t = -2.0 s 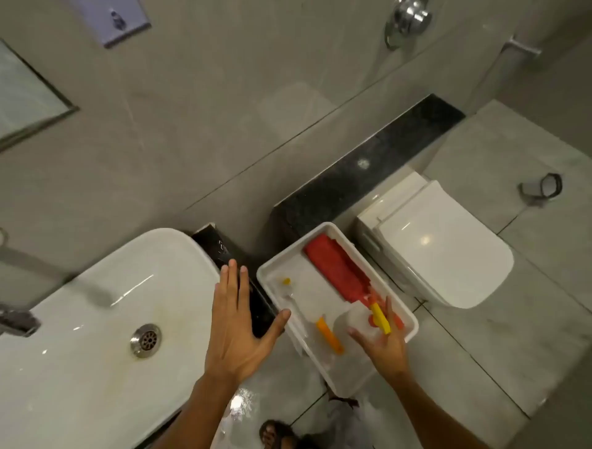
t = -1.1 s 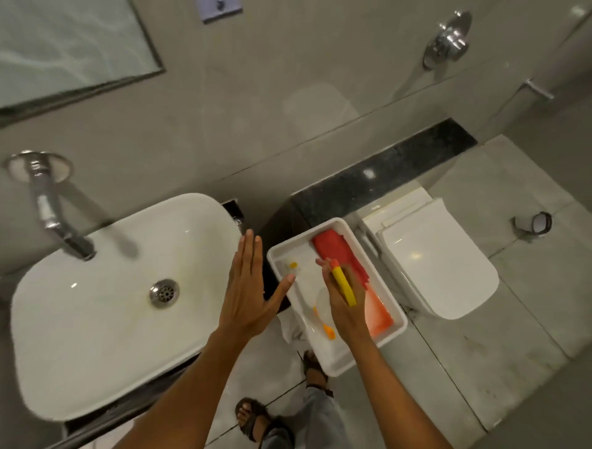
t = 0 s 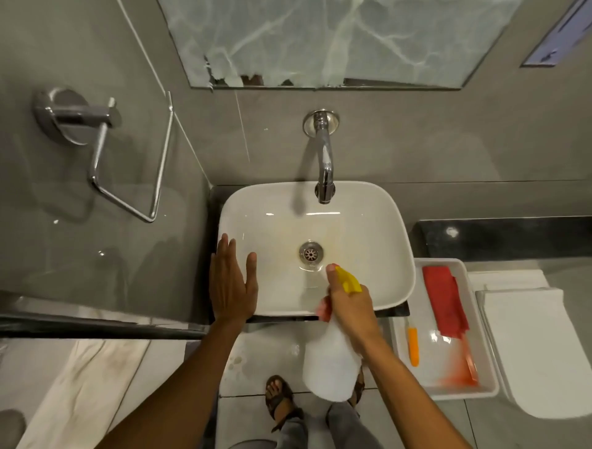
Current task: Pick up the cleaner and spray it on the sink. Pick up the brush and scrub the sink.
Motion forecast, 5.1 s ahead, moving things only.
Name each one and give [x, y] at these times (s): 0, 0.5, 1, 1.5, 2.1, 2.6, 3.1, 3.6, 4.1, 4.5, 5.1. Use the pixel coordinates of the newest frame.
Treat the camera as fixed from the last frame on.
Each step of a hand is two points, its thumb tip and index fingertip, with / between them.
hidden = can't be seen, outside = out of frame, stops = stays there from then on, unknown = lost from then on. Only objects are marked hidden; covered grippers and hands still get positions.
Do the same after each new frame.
white spray bottle with yellow and red trigger: [333, 344] [381, 371] [315, 380] [315, 317] [366, 375] [295, 375] [349, 348] [471, 346] [470, 329] [467, 344] [464, 350]
white scrub brush with orange handle: [412, 334] [412, 334] [412, 334] [412, 334] [412, 334] [412, 334] [412, 334] [412, 334] [412, 334] [412, 334] [407, 316]
left hand: [252, 256]/[232, 239] [255, 256]/[238, 243] [251, 256]/[237, 245] [251, 257]/[238, 246] [251, 257]/[239, 246] [249, 256]/[237, 246] [260, 258]/[241, 243] [423, 270]/[399, 237] [435, 273]/[418, 237] stops
right hand: [334, 265]/[324, 295] [382, 288]/[370, 307] [305, 296]/[297, 306] [318, 247]/[310, 267] [368, 293]/[359, 304] [293, 286]/[280, 321] [350, 297]/[351, 285] [469, 318]/[466, 320] [470, 312]/[470, 313] [458, 337]/[472, 342] [413, 325]/[421, 324]

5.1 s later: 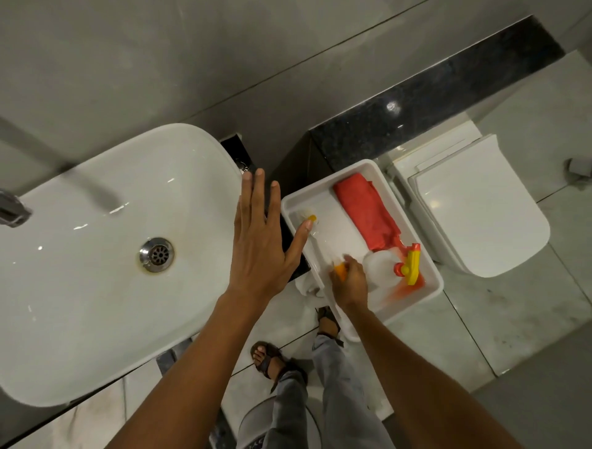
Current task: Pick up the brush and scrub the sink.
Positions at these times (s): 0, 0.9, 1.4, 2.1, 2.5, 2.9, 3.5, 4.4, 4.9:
white scrub brush with orange handle: [328, 255] [292, 260] [131, 346] [119, 296] [196, 258] [112, 366] [181, 268] [94, 325] [207, 263]
left hand: [305, 218]/[269, 179] [171, 283]/[139, 247] [7, 339]/outside outside outside outside outside outside outside
right hand: [332, 267]/[345, 257] [299, 304]/[300, 319] [135, 385]/[160, 376] [117, 331]/[137, 316] [195, 287]/[210, 283] [116, 396]/[127, 392] [180, 293]/[196, 291] [85, 362]/[111, 342] [211, 291]/[228, 289]

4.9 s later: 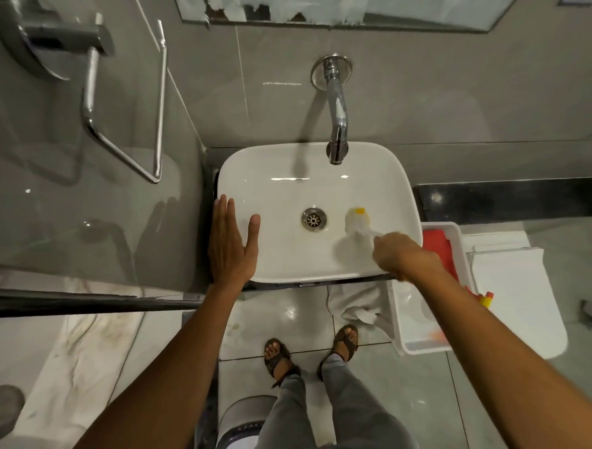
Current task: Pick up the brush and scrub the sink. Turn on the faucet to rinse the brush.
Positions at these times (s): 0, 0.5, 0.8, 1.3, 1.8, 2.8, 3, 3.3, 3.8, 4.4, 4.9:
white scrub brush with orange handle: [371, 236] [286, 205] [377, 222] [294, 283] [337, 239] [353, 236] [347, 241] [344, 240] [358, 242] [350, 233] [362, 239]
left hand: [253, 217]/[227, 197] [251, 217]/[225, 198] [251, 217]/[227, 199] [257, 217]/[230, 198] [365, 155]/[321, 180] [348, 155]/[334, 162] [343, 157]/[329, 161] [344, 154]/[331, 158] [348, 154]/[335, 161] stops
right hand: [385, 252]/[383, 258] [291, 223]/[295, 220] [384, 240]/[390, 239] [304, 287]/[309, 303] [337, 243]/[337, 259] [355, 249]/[358, 261] [350, 251]/[354, 264] [346, 249]/[350, 262] [360, 247]/[371, 270] [359, 240]/[353, 264] [364, 250]/[377, 272]

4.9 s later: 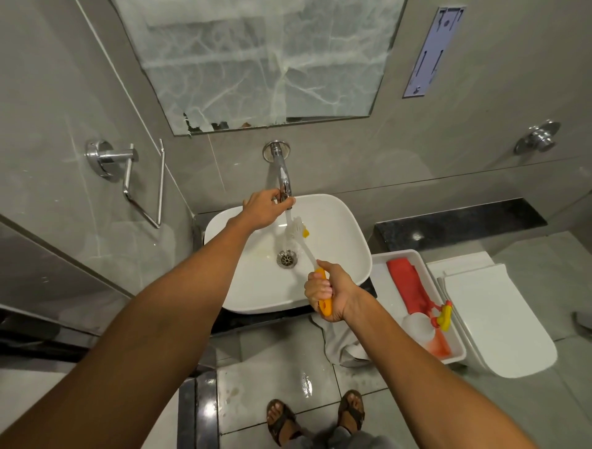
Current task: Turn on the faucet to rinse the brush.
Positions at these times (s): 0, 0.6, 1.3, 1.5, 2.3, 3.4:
white scrub brush with orange handle: [310, 257] [303, 261] [306, 258] [303, 256] [337, 251] [386, 293]
left hand: [293, 198]/[287, 205] [292, 197]/[290, 199] [298, 197]/[284, 207] [298, 195]/[282, 207] [299, 203]/[288, 220] [390, 251]/[369, 224]
right hand: [315, 267]/[323, 279] [308, 265]/[316, 282] [310, 262]/[316, 281] [306, 262]/[313, 280] [345, 256]/[343, 278] [388, 298]/[389, 312]

